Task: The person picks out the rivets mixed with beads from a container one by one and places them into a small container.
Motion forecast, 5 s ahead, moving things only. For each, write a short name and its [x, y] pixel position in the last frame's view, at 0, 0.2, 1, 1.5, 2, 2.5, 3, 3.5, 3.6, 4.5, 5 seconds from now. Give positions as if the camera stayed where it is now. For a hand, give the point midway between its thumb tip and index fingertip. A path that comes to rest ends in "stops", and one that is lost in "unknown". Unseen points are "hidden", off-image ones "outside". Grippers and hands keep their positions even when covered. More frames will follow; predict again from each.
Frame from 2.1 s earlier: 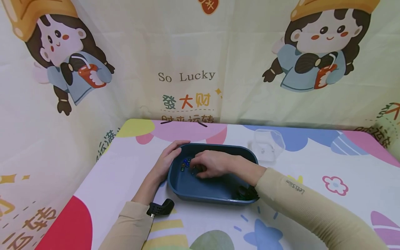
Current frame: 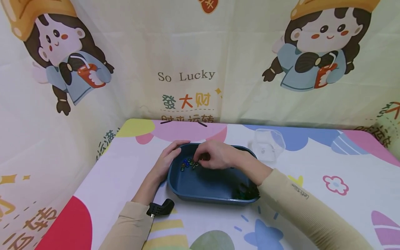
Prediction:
small silver rivet: [198, 162] [198, 158] [204, 144] [219, 137] [232, 139] [243, 140] [256, 138] [262, 137] [263, 137] hidden hidden
right hand: [196, 164] [197, 159] [204, 146] [220, 140] [233, 142] [245, 143] [257, 140] [264, 138] [265, 139] [264, 138] [256, 135]

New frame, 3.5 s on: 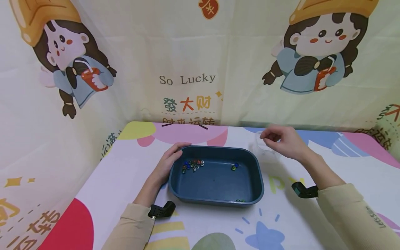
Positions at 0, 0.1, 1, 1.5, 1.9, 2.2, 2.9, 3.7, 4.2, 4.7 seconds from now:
right hand: [264, 140] [265, 141] [264, 140] [256, 137] [245, 133] [234, 129] [217, 133] [204, 145] [200, 153] [196, 163]

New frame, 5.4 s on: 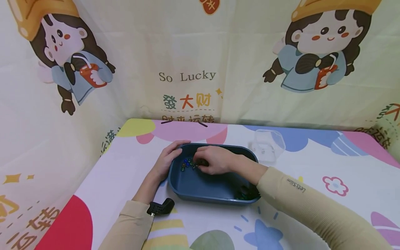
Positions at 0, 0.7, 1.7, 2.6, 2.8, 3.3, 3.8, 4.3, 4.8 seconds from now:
small silver rivet: hidden hidden hidden [197, 162] [197, 161] [201, 152] [205, 142] [212, 135] [225, 131]
right hand: [196, 167] [196, 169] [198, 174] [197, 164] [197, 162] [200, 154] [205, 144] [213, 138] [226, 133]

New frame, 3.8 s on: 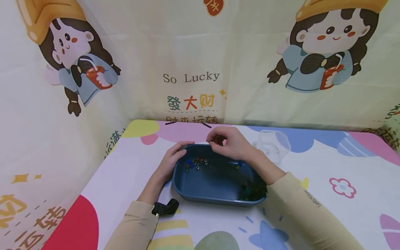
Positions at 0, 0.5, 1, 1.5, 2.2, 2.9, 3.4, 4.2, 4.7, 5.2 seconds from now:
small silver rivet: [209, 143] [216, 136] [229, 132] [240, 132] [256, 131] [267, 137] hidden hidden hidden hidden
right hand: [209, 144] [217, 139] [230, 134] [242, 134] [257, 132] [269, 138] [270, 137] [263, 131] [246, 124] [233, 124]

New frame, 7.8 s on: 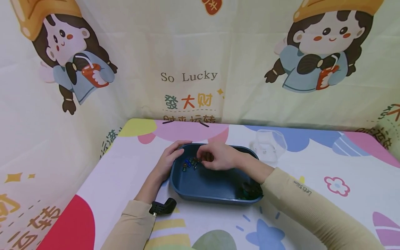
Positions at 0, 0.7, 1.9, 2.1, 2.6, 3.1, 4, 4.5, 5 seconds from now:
small silver rivet: hidden hidden hidden hidden [203, 165] [203, 161] [211, 144] [217, 134] [225, 130]
right hand: [200, 163] [203, 168] [205, 172] [205, 171] [203, 168] [203, 162] [210, 145] [216, 136] [225, 131]

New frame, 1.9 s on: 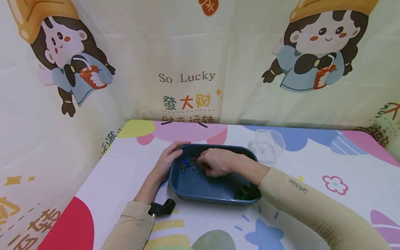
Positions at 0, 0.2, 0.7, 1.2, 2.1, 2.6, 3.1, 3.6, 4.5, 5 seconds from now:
small silver rivet: hidden hidden [201, 165] [202, 161] [209, 144] [215, 135] [223, 130] [238, 132] [263, 132] [265, 136]
right hand: [203, 172] [203, 171] [201, 168] [202, 163] [208, 145] [214, 136] [223, 132] [239, 133] [264, 132] [268, 137]

